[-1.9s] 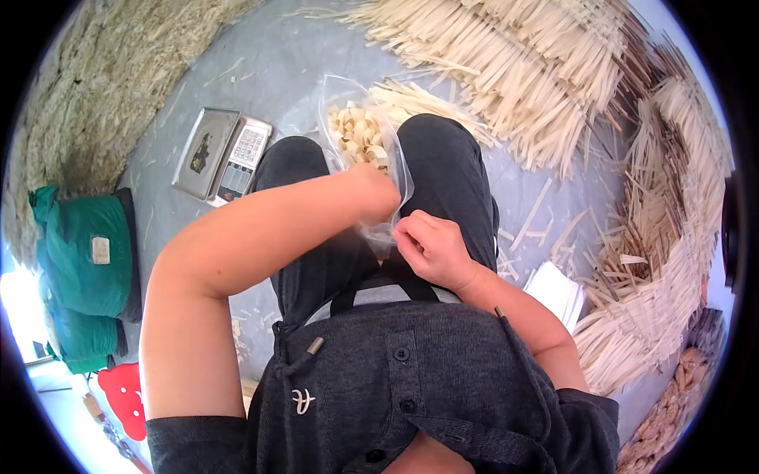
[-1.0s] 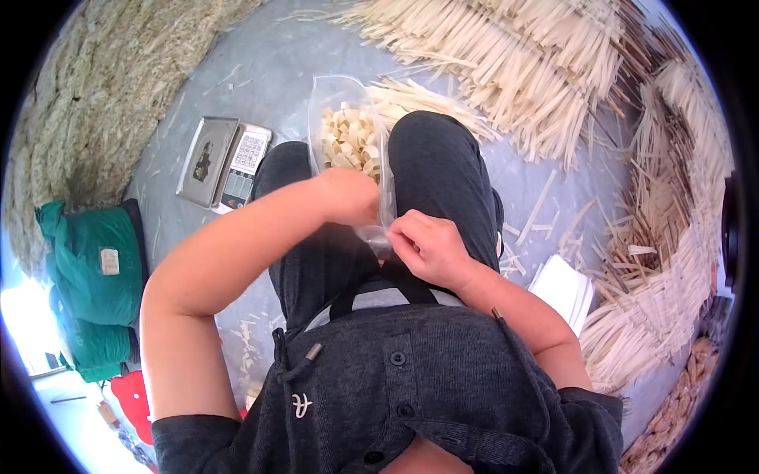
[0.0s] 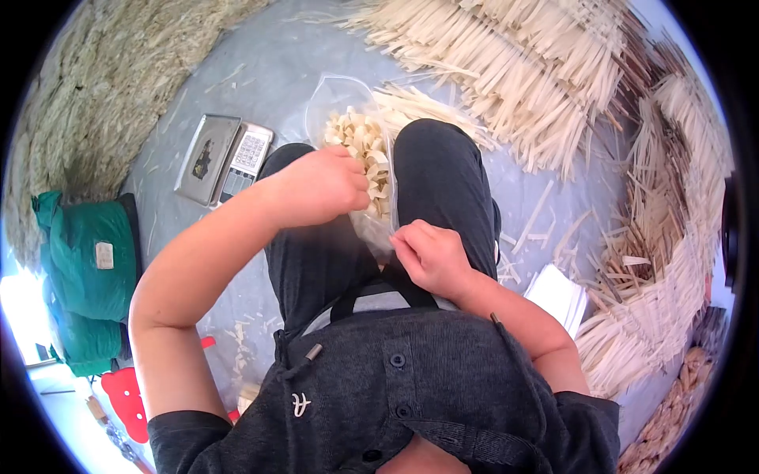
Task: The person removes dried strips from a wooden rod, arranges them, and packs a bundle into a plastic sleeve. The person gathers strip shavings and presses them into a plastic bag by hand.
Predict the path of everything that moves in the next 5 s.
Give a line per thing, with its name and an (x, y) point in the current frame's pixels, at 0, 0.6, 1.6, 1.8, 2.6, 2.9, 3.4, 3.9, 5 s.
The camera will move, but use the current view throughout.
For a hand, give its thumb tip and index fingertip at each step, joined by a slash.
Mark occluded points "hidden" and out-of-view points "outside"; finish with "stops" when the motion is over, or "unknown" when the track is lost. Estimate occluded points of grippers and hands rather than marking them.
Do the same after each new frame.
clear zip bag of shavings: (365, 160) (360, 154) (359, 150) (363, 158) (366, 178) (360, 188) (354, 184) (350, 182) (348, 165)
left hand: (349, 210)/(351, 203) (368, 203)/(383, 202) (374, 221)/(391, 219) (367, 204)/(384, 200) (357, 186)/(384, 163) (360, 185)/(372, 179) (352, 180)/(355, 176) (352, 178)/(357, 175) (403, 262)/(380, 251)
right hand: (396, 244)/(404, 244) (403, 248)/(413, 249) (407, 252)/(416, 255) (407, 252)/(419, 255) (403, 252)/(416, 256) (403, 252)/(414, 258) (391, 232)/(416, 228) (379, 209)/(391, 210) (392, 229)/(404, 232)

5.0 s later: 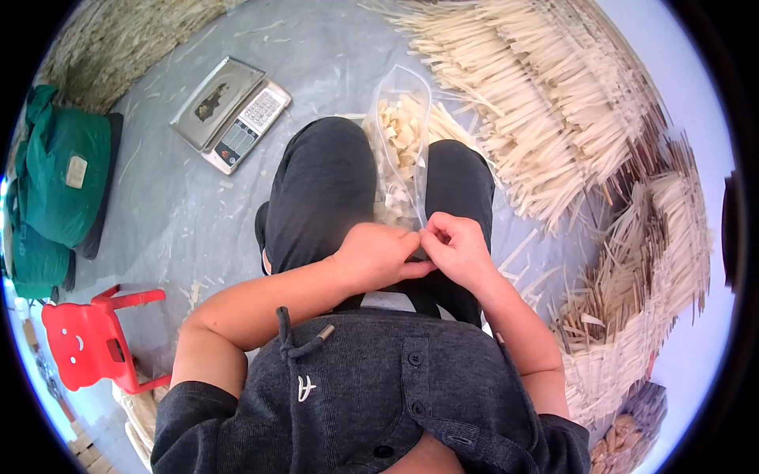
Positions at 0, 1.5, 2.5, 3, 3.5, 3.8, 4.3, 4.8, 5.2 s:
left hand: (424, 269)/(404, 253) (424, 275)/(414, 268) stops
right hand: (424, 235)/(432, 240) (417, 203)/(426, 209) (407, 138)/(419, 146) (426, 83)/(435, 97) (424, 223)/(434, 227) (422, 214)/(431, 219) (419, 204)/(431, 212) (420, 192)/(432, 200) (417, 189)/(435, 197)

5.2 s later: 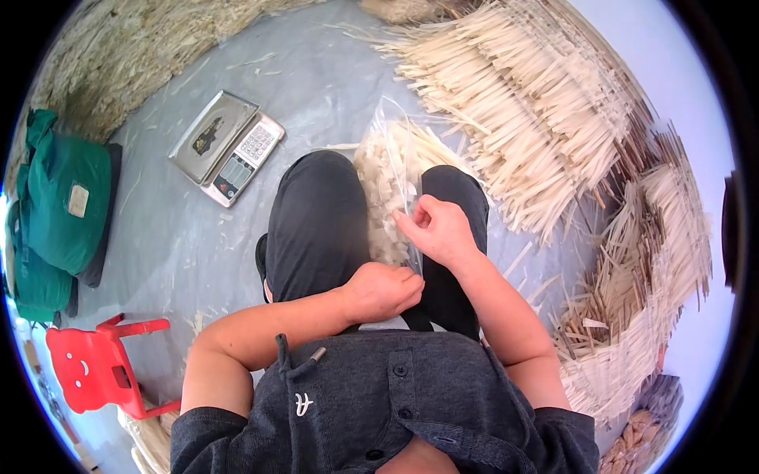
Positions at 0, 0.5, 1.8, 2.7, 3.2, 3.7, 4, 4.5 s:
left hand: (419, 292)/(406, 289) (410, 290)/(405, 285) (422, 263)/(410, 262) stops
right hand: (405, 216)/(423, 222) (417, 260)/(426, 264) (408, 232)/(422, 239) (412, 228)/(419, 230) (410, 221)/(416, 224) (408, 219)/(417, 221) (409, 214)/(418, 216) (407, 209)/(416, 212)

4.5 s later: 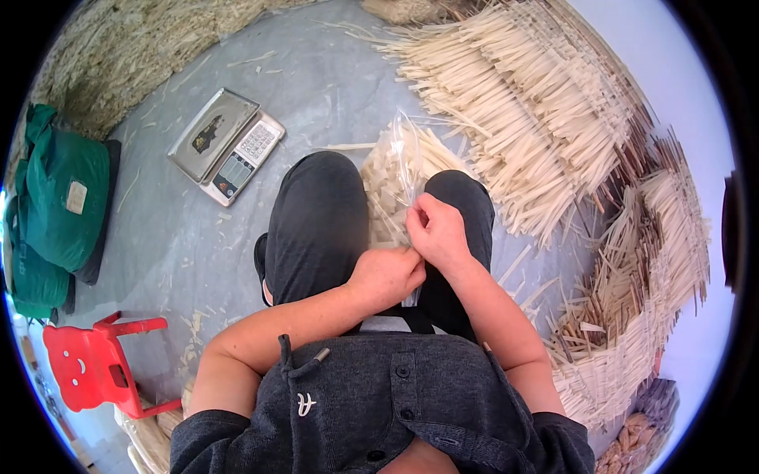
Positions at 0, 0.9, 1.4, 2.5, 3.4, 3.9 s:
right hand: (410, 213)/(418, 215) (415, 205)/(420, 209) (412, 181)/(416, 187) (407, 105)/(412, 111) (406, 105)/(416, 121) (411, 177)/(413, 182)

